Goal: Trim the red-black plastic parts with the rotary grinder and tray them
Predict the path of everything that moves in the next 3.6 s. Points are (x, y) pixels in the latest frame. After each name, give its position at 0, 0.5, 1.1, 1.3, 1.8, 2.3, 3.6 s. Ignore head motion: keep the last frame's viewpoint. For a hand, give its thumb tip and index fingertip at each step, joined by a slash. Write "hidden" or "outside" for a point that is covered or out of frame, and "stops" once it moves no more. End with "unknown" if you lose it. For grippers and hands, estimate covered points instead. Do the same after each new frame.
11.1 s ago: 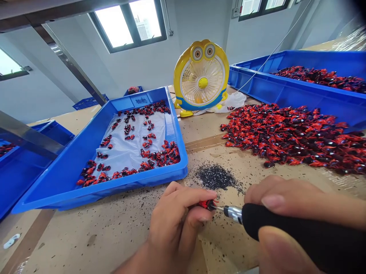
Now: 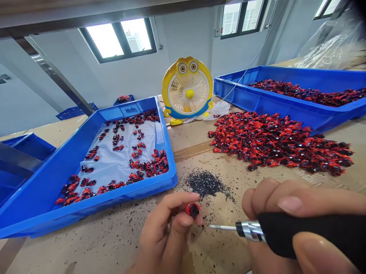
black rotary grinder: (297, 232) (305, 225) (293, 228) (286, 226) (280, 232) (277, 234) (282, 220)
left hand: (188, 211)/(197, 198) (189, 206)/(195, 193) (189, 211)/(202, 200) (190, 210)/(201, 200) (192, 210)/(204, 201) (194, 211)/(207, 201) (192, 212)/(205, 206)
right hand: (300, 224)/(285, 209) (270, 216)/(276, 202) (246, 229)/(258, 199) unknown

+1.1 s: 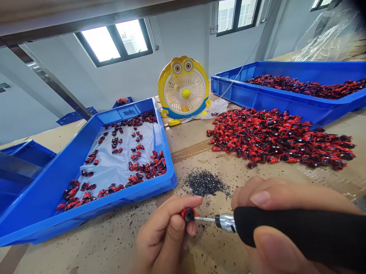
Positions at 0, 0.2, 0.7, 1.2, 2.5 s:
black rotary grinder: (286, 230) (279, 228) (273, 234) (271, 236) (277, 221)

